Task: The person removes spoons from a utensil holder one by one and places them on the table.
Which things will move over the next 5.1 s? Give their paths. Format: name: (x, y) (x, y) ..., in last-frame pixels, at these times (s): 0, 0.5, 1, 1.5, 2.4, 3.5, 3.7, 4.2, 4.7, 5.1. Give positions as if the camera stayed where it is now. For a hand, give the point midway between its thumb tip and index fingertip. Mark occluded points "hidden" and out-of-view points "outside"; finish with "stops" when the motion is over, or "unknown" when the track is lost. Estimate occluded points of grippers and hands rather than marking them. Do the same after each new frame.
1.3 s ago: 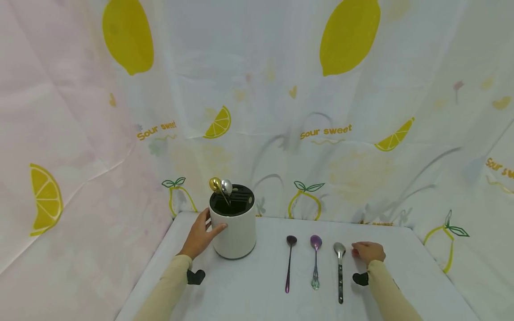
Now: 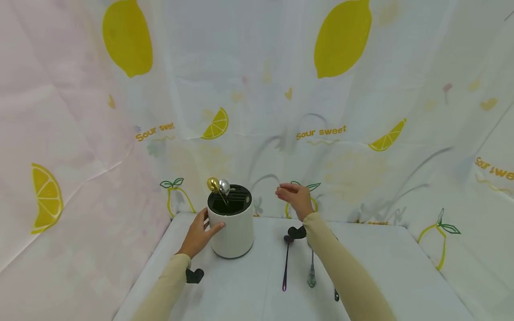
small silver spoon: (225, 189) (225, 189) (225, 189) (225, 189) (225, 187) (245, 172) (252, 171) (268, 173) (283, 185) (298, 195)
right hand: (274, 188) (245, 190) (231, 189) (226, 189) (222, 187) (244, 160) (251, 158) (269, 162) (285, 172) (301, 181)

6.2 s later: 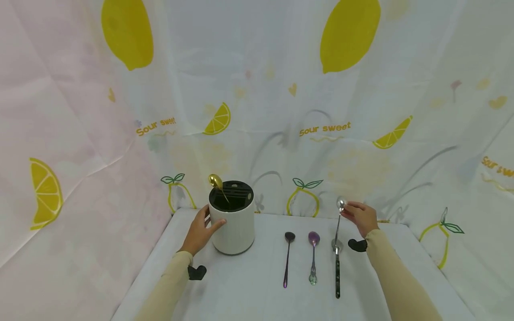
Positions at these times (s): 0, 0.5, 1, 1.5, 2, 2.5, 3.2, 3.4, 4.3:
small silver spoon: (338, 222) (348, 233) (357, 247) (361, 255) (364, 258) (366, 262) (366, 264) (366, 264) (369, 268)
right hand: (341, 205) (354, 217) (359, 233) (360, 242) (363, 246) (364, 250) (367, 254) (371, 255) (376, 256)

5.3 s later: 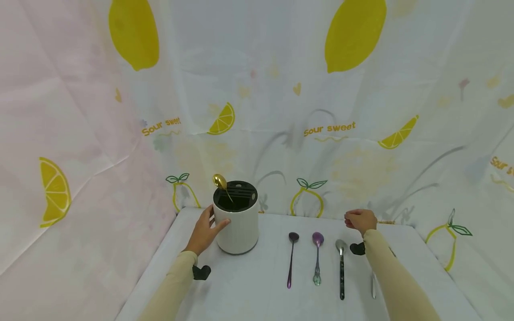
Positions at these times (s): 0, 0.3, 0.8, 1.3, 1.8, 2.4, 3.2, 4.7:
right hand: (342, 214) (321, 201) (289, 188) (262, 183) (243, 186) (230, 187) (222, 189) (224, 184)

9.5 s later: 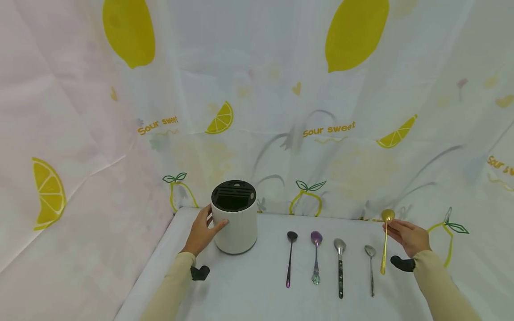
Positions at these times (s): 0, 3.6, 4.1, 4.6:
gold spoon: (385, 241) hidden hidden (391, 280)

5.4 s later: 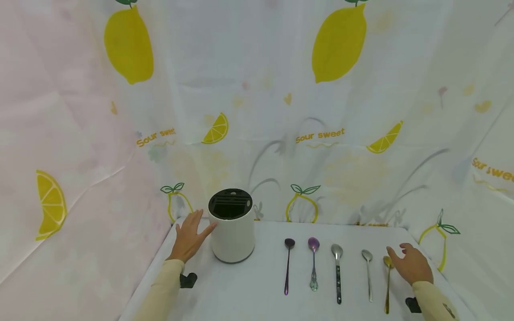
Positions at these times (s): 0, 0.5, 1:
left hand: (203, 219) (194, 230) unknown

